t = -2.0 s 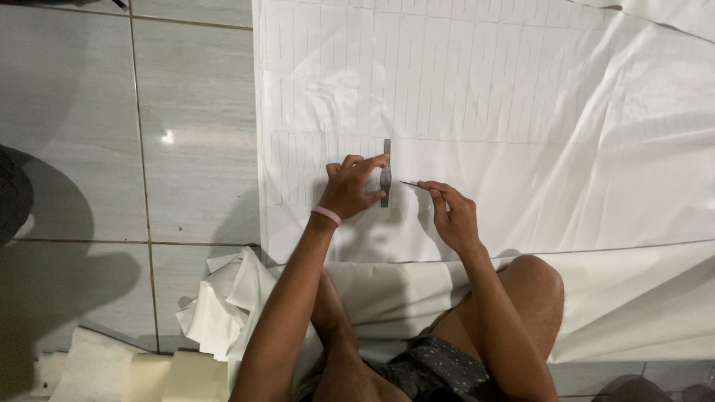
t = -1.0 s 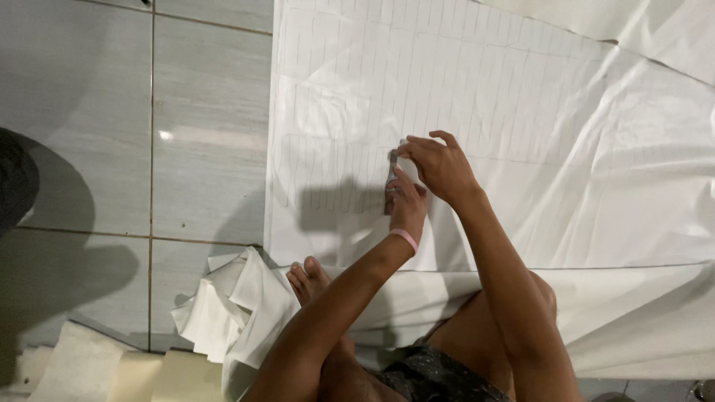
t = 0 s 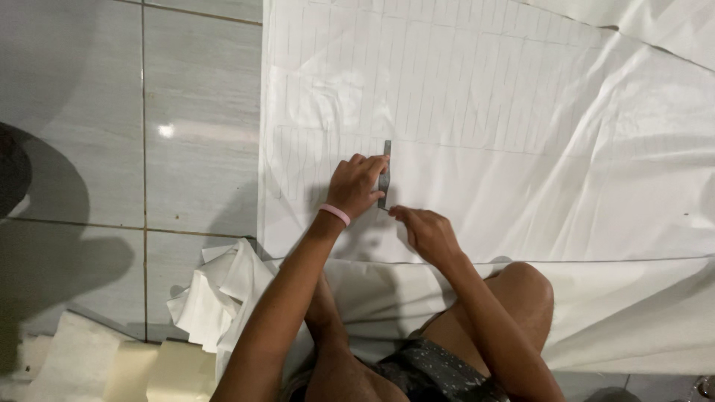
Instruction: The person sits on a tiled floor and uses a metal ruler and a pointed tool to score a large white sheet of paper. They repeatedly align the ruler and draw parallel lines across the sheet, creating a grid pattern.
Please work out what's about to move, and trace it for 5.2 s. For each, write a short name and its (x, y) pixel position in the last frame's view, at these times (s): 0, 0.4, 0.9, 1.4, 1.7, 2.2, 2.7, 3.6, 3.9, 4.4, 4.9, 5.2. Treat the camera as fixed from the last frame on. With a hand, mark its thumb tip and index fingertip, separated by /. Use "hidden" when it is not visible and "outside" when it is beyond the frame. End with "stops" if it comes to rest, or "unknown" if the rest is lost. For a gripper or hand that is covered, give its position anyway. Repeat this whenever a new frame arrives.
flat gray metal ruler template: (384, 175) (383, 174) (383, 174) (396, 176) (397, 176) (397, 174) (396, 173) (396, 176) (396, 174) (395, 174) (409, 176) (409, 175)
thin pointed marking tool: (394, 213) (395, 181) (396, 178) (427, 179) (430, 178) (421, 159) (411, 139) (404, 212) (413, 191) (410, 178) (440, 174) (440, 174)
left hand: (382, 196)/(387, 164) (380, 196)/(385, 160) (379, 197)/(385, 163) (393, 201)/(397, 165) (392, 201)/(398, 164) (413, 187)/(416, 160) (406, 191)/(412, 171) (393, 194)/(396, 169) (394, 194)/(398, 166) (390, 195)/(396, 167) (404, 200)/(410, 162) (404, 200)/(410, 161)
right hand: (407, 213)/(396, 207) (409, 187)/(399, 181) (408, 181)/(400, 177) (446, 181)/(437, 177) (448, 180)/(440, 177) (398, 199)/(394, 198) (421, 139)/(413, 138) (414, 219)/(403, 210) (423, 198)/(413, 189) (420, 182)/(413, 178) (461, 176)/(451, 174) (460, 175)/(450, 172)

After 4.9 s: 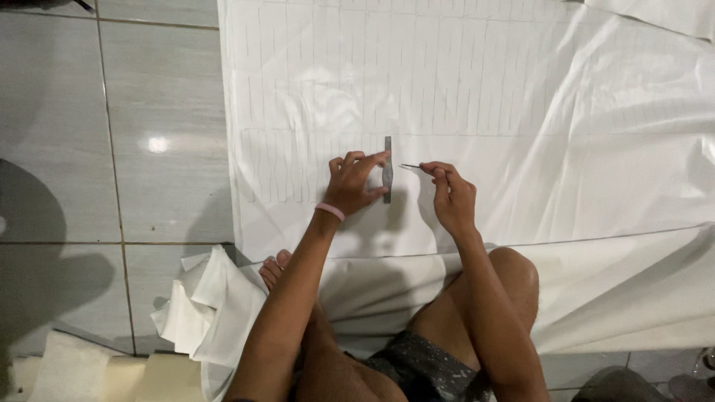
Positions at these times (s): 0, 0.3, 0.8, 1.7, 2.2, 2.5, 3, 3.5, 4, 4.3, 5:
flat gray metal ruler template: (388, 171) (387, 170) (389, 168) (388, 166) (387, 171) (388, 168) (388, 165) (412, 175) (410, 183) (410, 183) (394, 182)
thin pointed marking tool: (417, 166) (417, 166) (423, 151) (403, 136) (402, 208) (407, 200) (401, 170) (608, 282) (546, 263) (516, 240) (458, 196)
left hand: (386, 195)/(388, 156) (385, 195)/(387, 155) (390, 176)/(393, 157) (402, 184)/(402, 167) (386, 191)/(387, 165) (385, 190)/(387, 161) (387, 188)/(389, 155) (407, 198)/(407, 182) (396, 193)/(391, 183) (386, 188)/(382, 181) (293, 194)/(304, 191)
right hand: (438, 167)/(428, 165) (437, 165)/(428, 164) (440, 157)/(429, 151) (411, 136)/(404, 136) (409, 214)/(400, 207) (416, 204)/(405, 197) (412, 171)/(403, 167) (636, 304)/(622, 291) (549, 285)/(553, 267) (456, 232)/(467, 210) (398, 213)/(401, 177)

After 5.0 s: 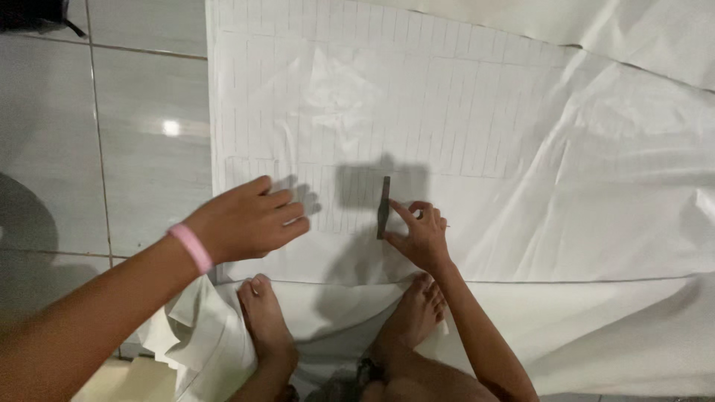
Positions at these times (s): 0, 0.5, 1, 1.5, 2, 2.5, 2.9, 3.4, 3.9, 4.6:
flat gray metal ruler template: (383, 208) (382, 207) (383, 203) (383, 202) (386, 199) (384, 200) (384, 195) (384, 201) (383, 201) (398, 202)
thin pointed marking tool: (447, 227) (446, 227) (447, 226) (446, 225) (430, 207) (413, 187) (397, 170) (388, 246) (397, 220) (418, 211)
left hand: (274, 225)/(285, 223) (372, 235)/(371, 196) (377, 237)/(381, 192) (378, 235)/(382, 189) (396, 225)/(404, 199) (377, 225)/(400, 193) (398, 211)/(397, 195) (379, 231)/(384, 199) (380, 232)/(385, 186) (394, 235)/(398, 191)
right hand: (386, 238)/(391, 202) (380, 244)/(387, 204) (377, 240)/(389, 201) (381, 240)/(391, 202) (393, 227)/(386, 222) (402, 194)/(392, 185) (415, 180)/(402, 171) (407, 259)/(390, 248) (413, 232)/(400, 218) (437, 220)/(426, 208)

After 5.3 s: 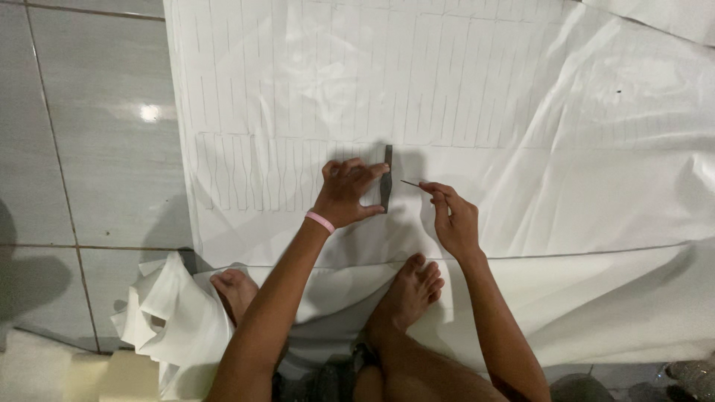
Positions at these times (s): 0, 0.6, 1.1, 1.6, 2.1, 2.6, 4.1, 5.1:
flat gray metal ruler template: (387, 180) (386, 180) (390, 178) (387, 178) (387, 175) (388, 181) (401, 181) (403, 181)
thin pointed marking tool: (418, 185) (421, 182) (415, 172) (408, 162) (402, 151) (392, 230) (431, 186) hidden
left hand: (383, 216)/(386, 170) (383, 215)/(385, 170) (406, 200)/(411, 177) (382, 205)/(401, 175) (382, 199)/(387, 176) (384, 210)/(379, 196) (397, 216)/(402, 167) (408, 197)/(418, 177)
right hand: (437, 190)/(427, 183) (439, 186)/(431, 180) (391, 208)/(386, 205) (406, 159)/(399, 152) (417, 161)/(405, 153) (406, 242)/(393, 231) (452, 191)/(441, 184) (420, 189)/(414, 187)

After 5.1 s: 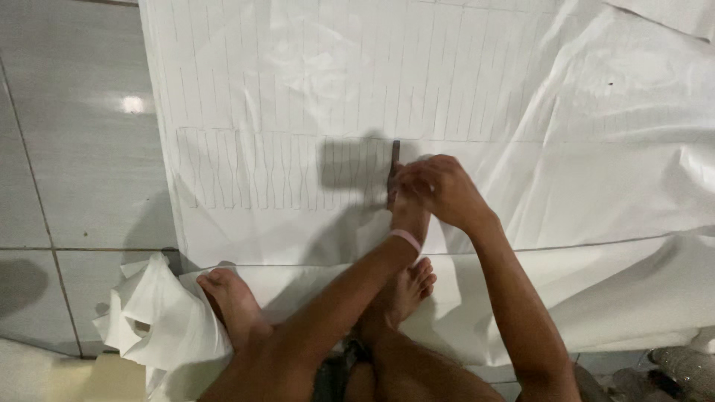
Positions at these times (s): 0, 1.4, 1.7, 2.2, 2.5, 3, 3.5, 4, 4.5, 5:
flat gray metal ruler template: (393, 175) (393, 177) (393, 176) (393, 175) (407, 177) stops
thin pointed marking tool: hidden (400, 222) (409, 212) (410, 188) (431, 185) (441, 189) (441, 186) (438, 173) (435, 159) (431, 145)
left hand: (398, 192)/(408, 171) (387, 207)/(390, 177) (390, 206)/(394, 162) (388, 209)/(392, 163) (401, 212)/(407, 163) (402, 212)/(409, 165) (403, 211)/(407, 165) (415, 199)/(420, 174) (405, 201)/(419, 174) (420, 189)/(417, 179)
right hand: (410, 184)/(405, 182) (413, 241)/(402, 225) (424, 223)/(412, 213) (425, 198)/(414, 187) (451, 195)/(443, 186) (460, 198)/(452, 189) (460, 194)/(452, 185) (414, 201)/(409, 199) (431, 157)/(420, 152) (447, 149)/(435, 143)

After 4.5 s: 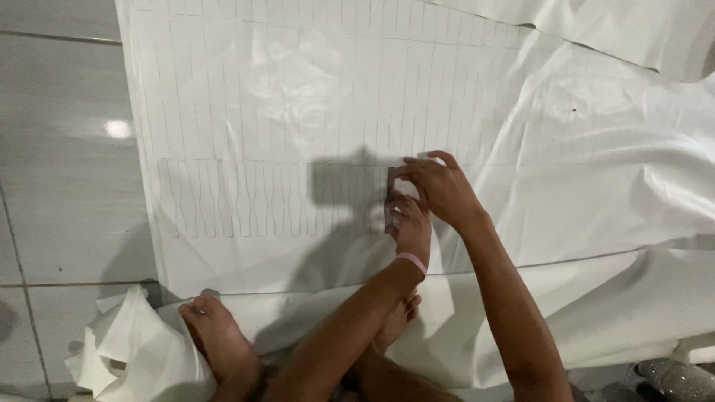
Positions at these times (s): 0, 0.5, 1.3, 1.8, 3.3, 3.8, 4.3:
flat gray metal ruler template: (389, 201) (389, 197) (389, 203) (389, 202) (402, 203) stops
thin pointed marking tool: (413, 183) (409, 170) (406, 237) (401, 213) (430, 217) (431, 215) hidden
left hand: (388, 223)/(400, 196) (401, 211)/(398, 201) (387, 230)/(390, 195) (387, 230)/(388, 190) (399, 235)/(402, 192) (400, 233)/(402, 192) (415, 229)/(421, 205)
right hand: (410, 181)/(399, 176) (424, 173)/(413, 168) (420, 243)/(409, 233) (414, 222)/(406, 212) (448, 225)/(441, 216) (450, 223)/(442, 215) (412, 223)/(409, 222)

